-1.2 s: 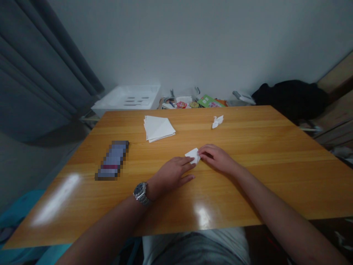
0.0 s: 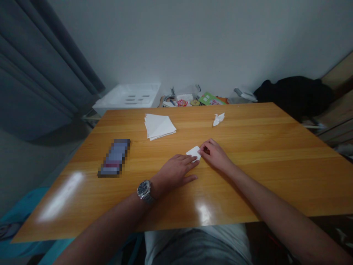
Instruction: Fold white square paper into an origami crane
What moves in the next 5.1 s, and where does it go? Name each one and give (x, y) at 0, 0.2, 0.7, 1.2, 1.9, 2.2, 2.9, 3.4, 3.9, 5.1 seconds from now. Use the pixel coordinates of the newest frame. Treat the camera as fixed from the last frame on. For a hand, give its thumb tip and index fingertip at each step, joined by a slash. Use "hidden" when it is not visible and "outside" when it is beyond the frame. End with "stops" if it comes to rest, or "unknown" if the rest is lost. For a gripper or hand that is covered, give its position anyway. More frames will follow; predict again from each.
left hand: (198, 178)/(201, 163) (198, 177)/(200, 162) (195, 179)/(199, 166) (199, 176)/(201, 161) (191, 161)/(191, 158) (191, 160)/(190, 158) (188, 155)/(189, 155) (192, 164)/(193, 156) (193, 165)/(196, 157) (193, 171)/(196, 157)
right hand: (200, 150)/(201, 152) (198, 154)/(201, 151) (201, 149)/(202, 150) (201, 152)/(200, 150) (199, 159)/(195, 157) (195, 159)/(194, 161) (196, 158)/(193, 160) (200, 156)/(194, 153) (201, 159)/(195, 154) (203, 159)/(197, 153)

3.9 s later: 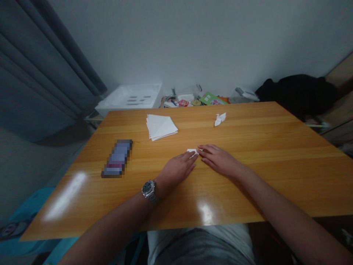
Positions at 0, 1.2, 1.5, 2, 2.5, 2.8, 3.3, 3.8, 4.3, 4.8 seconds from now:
partly folded white origami paper: (192, 152) (194, 152) (194, 152) (195, 155) (194, 156) (195, 157) (194, 157) (195, 158) stops
left hand: (195, 165)/(198, 157) (195, 171)/(197, 157) (194, 171)/(197, 157) (193, 165)/(194, 156) (192, 157)/(191, 150) (194, 157)/(194, 151) (195, 155)/(194, 155) stops
right hand: (203, 159)/(196, 153) (205, 159)/(198, 153) (204, 159)/(198, 153) (201, 155)/(197, 150) (198, 156)/(197, 151) (198, 156)/(198, 153) (197, 154)/(197, 154) (198, 154)/(198, 153) stops

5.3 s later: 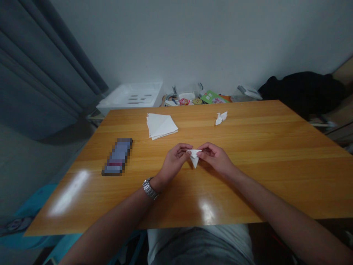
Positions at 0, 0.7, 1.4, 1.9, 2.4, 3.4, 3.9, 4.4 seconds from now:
left hand: (192, 152)/(191, 148) (192, 152)/(192, 154) (195, 155)/(193, 156) (194, 154)/(193, 158) (192, 154)/(192, 156) (193, 159)/(191, 159) (190, 162)/(192, 157) (194, 167)/(199, 163)
right hand: (197, 154)/(199, 152) (199, 151)/(200, 153) (196, 156)/(197, 157) (199, 155)/(197, 160) (196, 159)/(194, 156) (198, 156)/(193, 154) (200, 159)/(201, 160) (203, 170)/(199, 165)

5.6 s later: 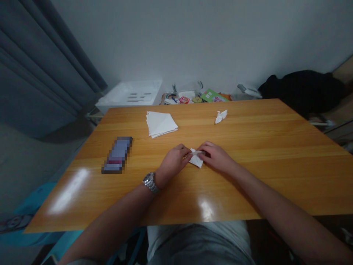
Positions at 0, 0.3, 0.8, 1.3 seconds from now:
partly folded white origami paper: (196, 158) (195, 154) (192, 151) (192, 153)
left hand: (193, 155)/(191, 157) (190, 155)/(188, 156) (188, 147)/(190, 143) (190, 148)/(190, 148)
right hand: (199, 154)/(197, 154) (197, 151)/(199, 153) (194, 151)/(196, 146) (195, 150)/(196, 149)

